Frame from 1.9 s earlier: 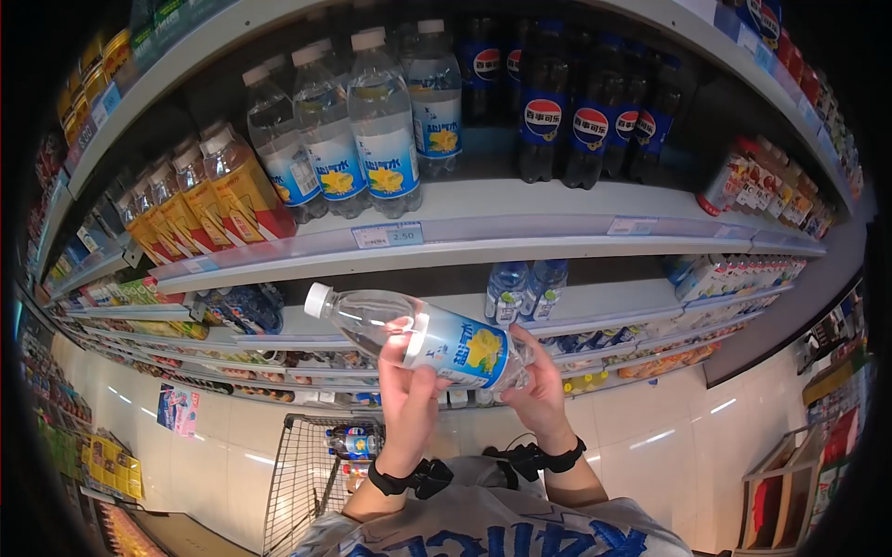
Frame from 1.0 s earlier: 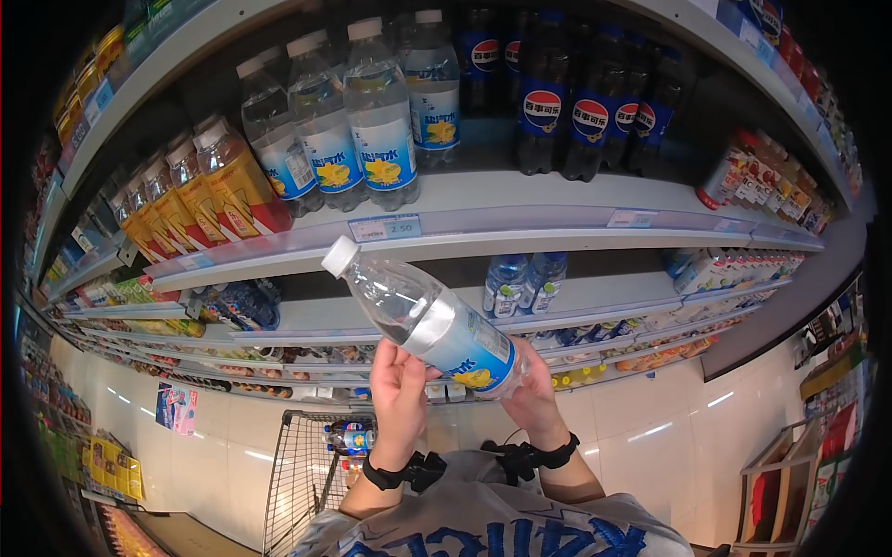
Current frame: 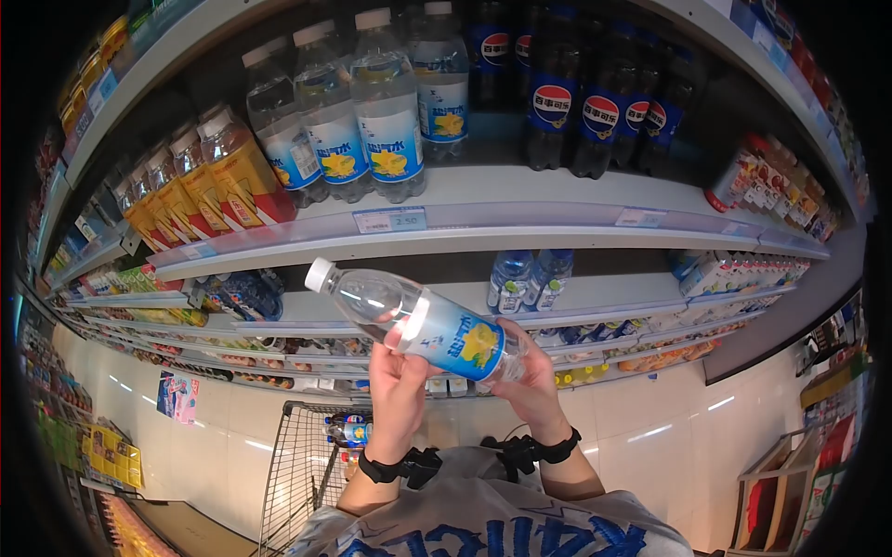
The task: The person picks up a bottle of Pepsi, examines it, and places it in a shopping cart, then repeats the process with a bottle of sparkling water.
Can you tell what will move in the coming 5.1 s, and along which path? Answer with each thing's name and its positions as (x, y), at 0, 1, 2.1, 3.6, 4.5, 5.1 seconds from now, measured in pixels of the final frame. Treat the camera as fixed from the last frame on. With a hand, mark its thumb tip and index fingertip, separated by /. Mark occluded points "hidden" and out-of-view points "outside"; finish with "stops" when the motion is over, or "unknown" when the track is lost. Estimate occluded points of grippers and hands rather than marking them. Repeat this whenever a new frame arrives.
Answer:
clear sparkling water bottle with blue lemon label: (425, 324) (423, 320) (454, 327) (471, 360) (490, 357) (412, 401)
left hand: (409, 355)/(410, 321) (421, 351)/(413, 318) (443, 363)/(442, 318) (440, 323)/(442, 294) (431, 335)/(459, 327) (348, 388)/(353, 369)
right hand: (492, 388)/(495, 322) (480, 395)/(484, 327) (460, 399)/(474, 336) (544, 446)/(499, 346) (570, 382)/(512, 331) (462, 407)/(428, 384)

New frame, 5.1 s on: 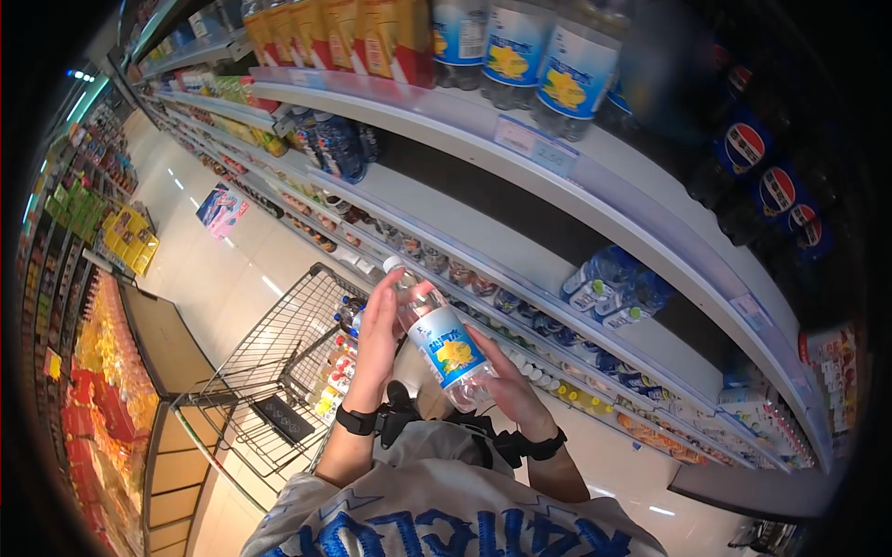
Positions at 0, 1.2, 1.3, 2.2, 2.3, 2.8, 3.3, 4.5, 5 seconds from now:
clear sparkling water bottle with blue lemon label: (442, 338) (274, 337) (279, 339) (336, 336) (337, 335) (341, 334) (341, 337) (311, 332) hidden
left hand: (386, 289)/(403, 271) (250, 328)/(259, 329) (261, 328)/(267, 331) (329, 325)/(325, 327) (331, 323)/(327, 325) (338, 325)/(334, 331) (339, 327)/(334, 337) (296, 351)/(301, 350) (357, 325)/(362, 319)
right hand: (487, 376)/(466, 329) (283, 354)/(291, 338) (288, 354)/(293, 340) (348, 360)/(358, 344) (349, 360)/(359, 341) (352, 360)/(357, 335) (349, 361)/(355, 337) (331, 383)/(346, 368) (386, 372)/(398, 352)

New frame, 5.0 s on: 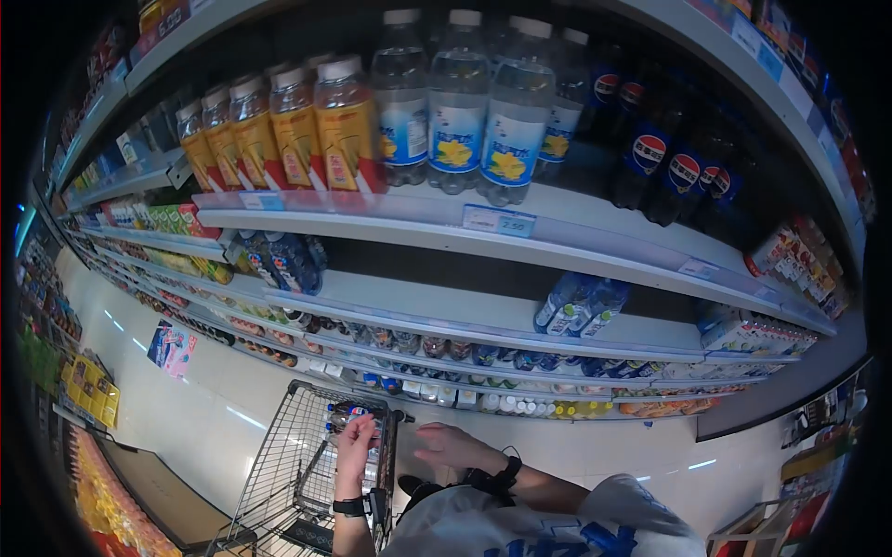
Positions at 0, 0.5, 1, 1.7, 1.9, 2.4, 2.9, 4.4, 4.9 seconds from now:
clear sparkling water bottle with blue lemon label: (516, 121) (516, 121) (516, 121) (520, 110) (525, 113) (540, 161) (474, 283) (488, 329) (476, 337)
left hand: (370, 424)/(371, 418) (484, 359)/(482, 342) (514, 280)/(514, 256) (510, 164)/(489, 125) (516, 175)/(491, 131) (557, 214)/(502, 139) (489, 341)/(448, 244) (466, 347)/(466, 294) (464, 344)/(461, 293)
right hand: (418, 455)/(418, 434) (514, 390)/(505, 373) (590, 287)/(594, 263) (512, 170)/(553, 131) (513, 176)/(557, 137) (539, 209)/(582, 148) (544, 343)/(580, 286) (545, 401)/(528, 344) (555, 374)/(498, 372)

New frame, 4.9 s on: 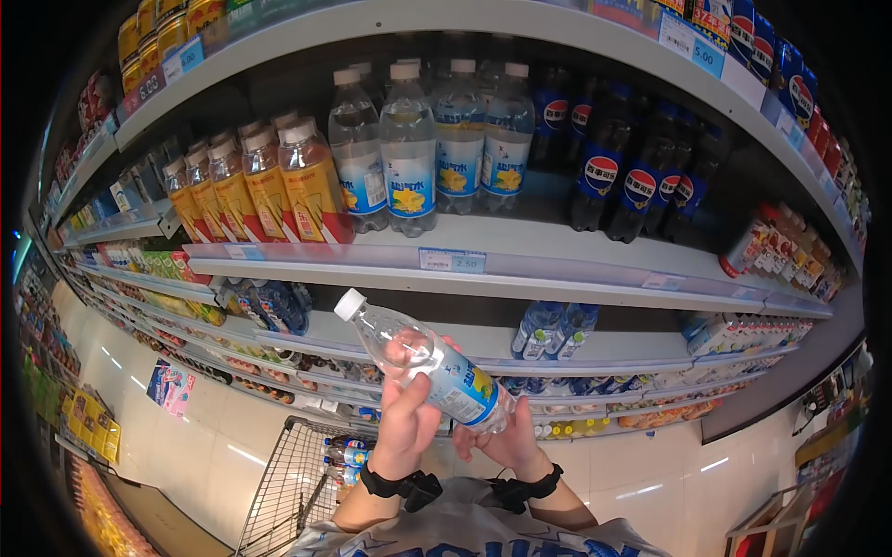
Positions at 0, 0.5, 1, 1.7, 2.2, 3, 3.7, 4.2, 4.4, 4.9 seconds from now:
clear sparkling water bottle with blue lemon label: (436, 369) (438, 367) (436, 370) (434, 369) (446, 353) (436, 359) (443, 347) (469, 377) (476, 382) (488, 392)
left hand: (415, 376)/(417, 330) (437, 399)/(419, 332) (436, 393)/(427, 335) (419, 378)/(419, 334) (419, 366)/(431, 332) (424, 375)/(426, 337) (420, 360)/(420, 328) (460, 410)/(443, 347) (473, 421)/(454, 349) (492, 426)/(485, 353)
right hand: (518, 399)/(463, 399) (494, 437)/(481, 377) (515, 394)/(457, 401) (514, 395)/(460, 396) (492, 421)/(485, 371) (477, 423)/(490, 367) (472, 424)/(480, 370) (458, 430)/(470, 375) (461, 437)/(466, 385) (484, 460)/(479, 416)

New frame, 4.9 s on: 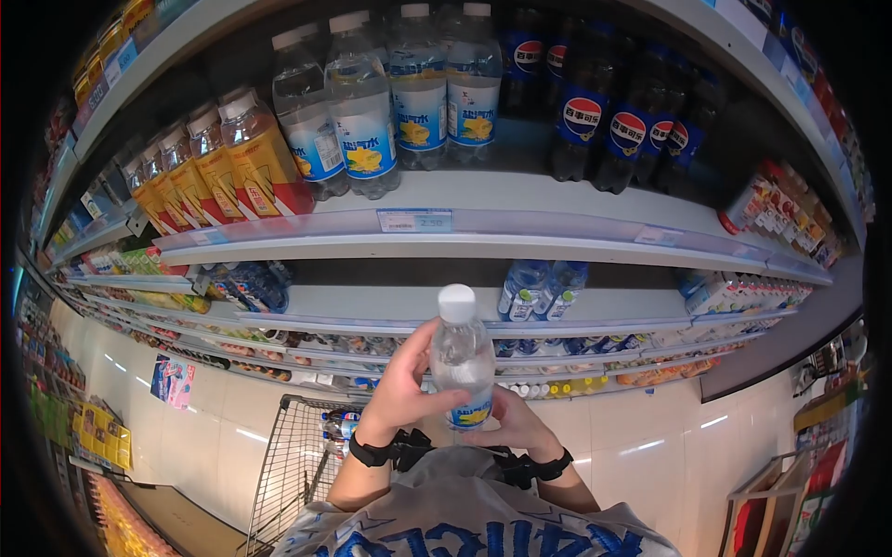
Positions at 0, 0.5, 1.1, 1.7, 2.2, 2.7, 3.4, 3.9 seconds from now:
clear sparkling water bottle with blue lemon label: (463, 366) (457, 370) (488, 360) (425, 403) (310, 460) (287, 493) (324, 471) (342, 468)
left hand: (468, 404)/(458, 321) (424, 328)/(444, 316) (433, 329)/(484, 347) (398, 387)/(389, 368) (297, 467)/(278, 444) (274, 493)/(267, 485) (308, 468)/(312, 475) (335, 462)/(334, 469)
right hand: (467, 436)/(460, 388) (512, 464)/(488, 370) (575, 434)/(519, 348) (478, 428)/(452, 401) (356, 487)/(343, 461) (313, 502)/(309, 482) (344, 478)/(344, 466) (356, 478)/(362, 470)

